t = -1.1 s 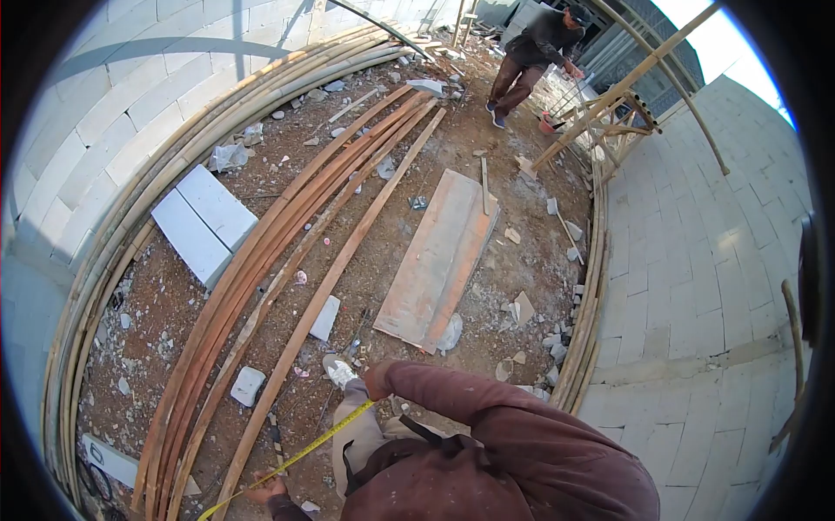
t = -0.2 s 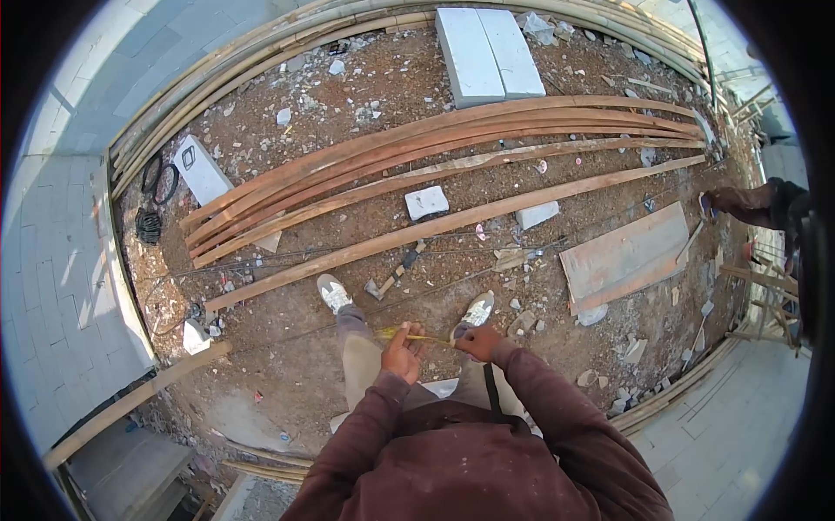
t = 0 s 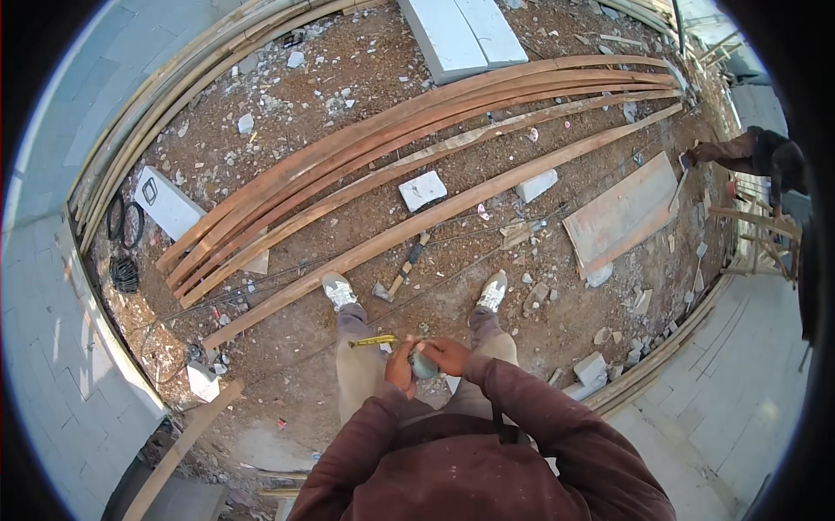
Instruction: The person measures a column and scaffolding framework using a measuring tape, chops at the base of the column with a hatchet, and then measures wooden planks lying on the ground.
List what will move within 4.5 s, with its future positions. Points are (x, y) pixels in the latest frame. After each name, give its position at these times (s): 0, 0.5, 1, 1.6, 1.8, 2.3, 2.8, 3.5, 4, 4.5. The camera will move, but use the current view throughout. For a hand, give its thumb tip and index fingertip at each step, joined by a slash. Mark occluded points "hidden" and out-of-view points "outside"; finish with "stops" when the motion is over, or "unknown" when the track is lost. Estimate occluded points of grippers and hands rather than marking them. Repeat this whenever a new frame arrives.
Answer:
tape measure with yellow blade: (423, 363) (339, 338) (328, 329) (344, 283) (352, 263) (378, 200) (549, 125) (661, 97) (693, 91) (709, 96)
hatchet with black-wrapped wooden handle: (403, 271) (407, 269) (398, 300) (468, 355) (455, 381) (539, 327) (673, 290) (742, 200) (751, 169) (754, 166)
left hand: (406, 340)/(418, 341) (344, 321)/(344, 326) (330, 307)/(339, 318) (295, 247)/(303, 261) (312, 238)/(309, 248) (396, 223)/(368, 219) (562, 144)/(538, 138) (666, 109)/(653, 104) (700, 107)/(693, 105) (707, 99)/(702, 95)
right hand: (419, 349)/(421, 351) (400, 268)/(409, 273) (391, 293)/(401, 287) (463, 359)/(483, 349) (441, 390)/(448, 391) (538, 327)/(532, 335) (696, 274)/(696, 270) (754, 190)/(754, 187) (761, 162)/(760, 160) (762, 161)/(761, 160)

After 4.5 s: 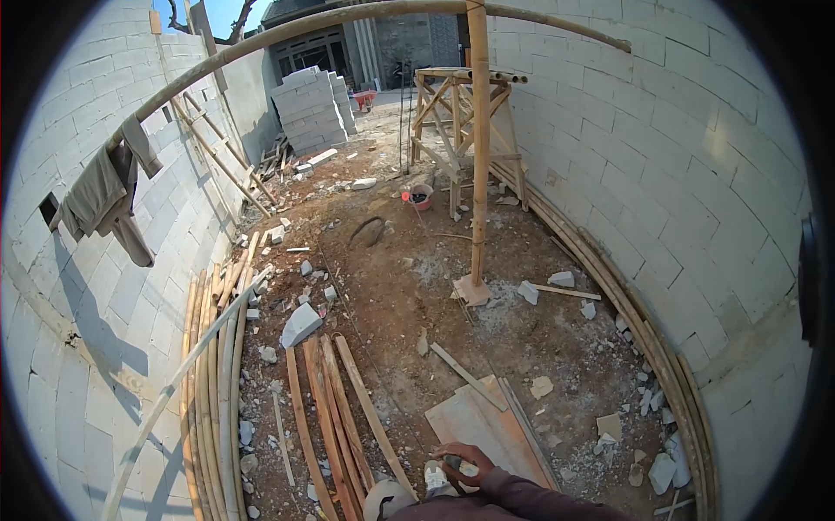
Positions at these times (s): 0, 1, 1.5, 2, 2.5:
tape measure with yellow blade: (346, 500) (313, 323) (300, 270) hidden hidden
hatchet with black-wrapped wooden handle: (455, 465) (388, 255) (356, 198) (357, 175) (357, 158)
left hand: (354, 507)/(352, 512) (321, 327)/(318, 334) (316, 265)/(313, 273) (362, 160)/(360, 163) (402, 149)/(403, 153)
right hand: (443, 466)/(439, 457) (380, 253)/(381, 250) (350, 198)/(350, 197) (348, 156)/(349, 156) (356, 155)/(361, 155)

